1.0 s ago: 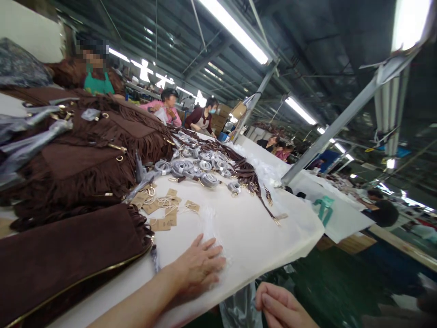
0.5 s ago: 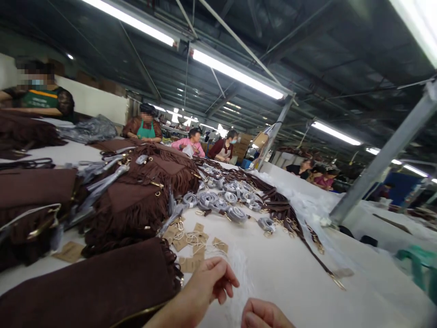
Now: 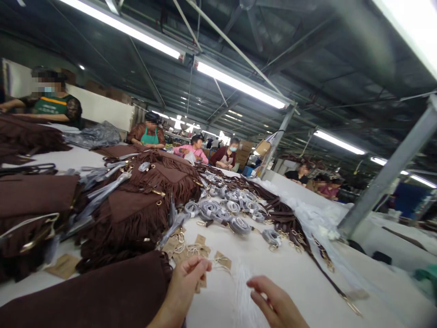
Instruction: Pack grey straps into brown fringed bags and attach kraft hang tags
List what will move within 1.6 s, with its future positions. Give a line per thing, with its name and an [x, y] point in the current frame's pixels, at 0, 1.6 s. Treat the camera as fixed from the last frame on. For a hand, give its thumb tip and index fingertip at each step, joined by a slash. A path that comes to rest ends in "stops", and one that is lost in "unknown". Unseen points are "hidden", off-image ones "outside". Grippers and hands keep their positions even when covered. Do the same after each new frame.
left hand: [212, 259]/[211, 270] [167, 250]/[172, 235]
right hand: [244, 283]/[242, 283] [195, 202]/[194, 206]

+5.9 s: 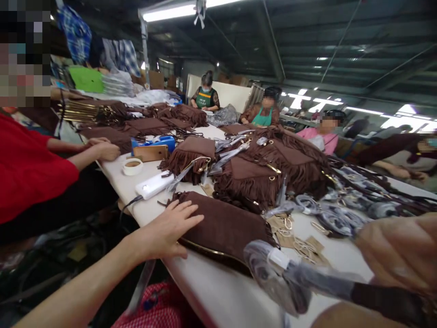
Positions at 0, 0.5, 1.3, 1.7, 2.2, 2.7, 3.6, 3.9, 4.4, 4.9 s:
brown fringed bag: [222, 228] [226, 232] [231, 229] stops
coiled strap in grey wrap: hidden hidden [184, 304] [187, 298] [190, 281] [198, 277] [188, 276] [187, 279] [189, 275] [189, 273]
left hand: [185, 249]/[203, 219] [195, 208]/[198, 216] [195, 209]/[200, 209] [194, 210]/[200, 209] [191, 212]/[207, 205] [185, 211]/[198, 220] [187, 213]/[199, 224] [185, 213]/[200, 223] [190, 218]/[200, 222] [196, 215]/[197, 221]

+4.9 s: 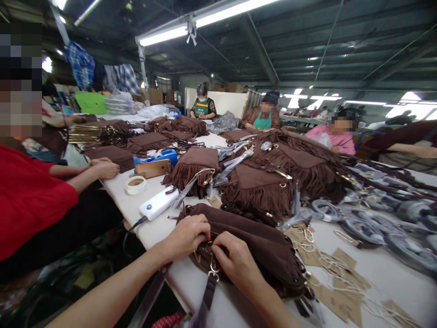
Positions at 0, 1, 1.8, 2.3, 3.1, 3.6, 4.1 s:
brown fringed bag: [249, 248] [251, 258] [247, 256] [199, 228] [241, 256] stops
coiled strap in grey wrap: [203, 312] [199, 297] [196, 302] [192, 310] [186, 324] [187, 318] [190, 316]
left hand: [205, 235]/[207, 243] [222, 235]/[223, 240] [225, 241]/[227, 238] [225, 227]/[223, 224] [219, 242]/[221, 256] stops
right hand: [216, 246]/[216, 254] [233, 238]/[234, 231] [230, 241]/[232, 235] unknown

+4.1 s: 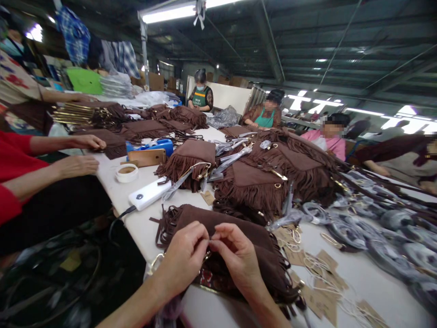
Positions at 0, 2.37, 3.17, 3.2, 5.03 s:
brown fringed bag: [229, 251] [215, 235] [214, 234] [214, 234] [216, 254]
left hand: [205, 238]/[206, 250] [181, 246]/[193, 237] [240, 293]/[245, 296] [245, 298]/[248, 301] [282, 294]/[282, 291]
right hand: [212, 242]/[215, 232] [222, 260]/[213, 246] [295, 299]/[292, 307] [294, 297]/[295, 308] unknown

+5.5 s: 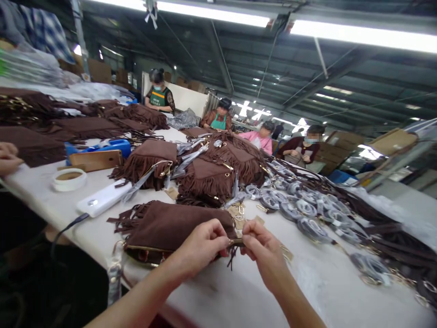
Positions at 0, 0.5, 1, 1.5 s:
brown fringed bag: [178, 231] [181, 234] [188, 243] [193, 240]
left hand: [226, 245]/[225, 246] [228, 250]/[229, 256] [217, 290]/[224, 295] [189, 247]/[205, 242]
right hand: [242, 236]/[244, 237] [248, 242]/[247, 244] [240, 293]/[239, 305] [235, 285]/[232, 295]

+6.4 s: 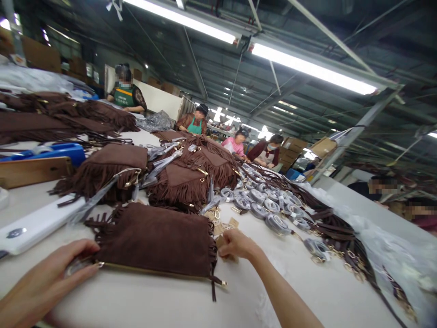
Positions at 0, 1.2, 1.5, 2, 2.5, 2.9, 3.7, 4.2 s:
kraft hang tag with string: [221, 241] [167, 251] [78, 299] [102, 291] [102, 298] [102, 295] [95, 291] [95, 298]
right hand: [227, 252]/[227, 247] [170, 241]/[167, 236] [89, 235]/[89, 229] [106, 244]/[113, 252] [105, 252]/[107, 253] [107, 245]/[113, 252] [103, 245]/[106, 254] [101, 250]/[101, 261]

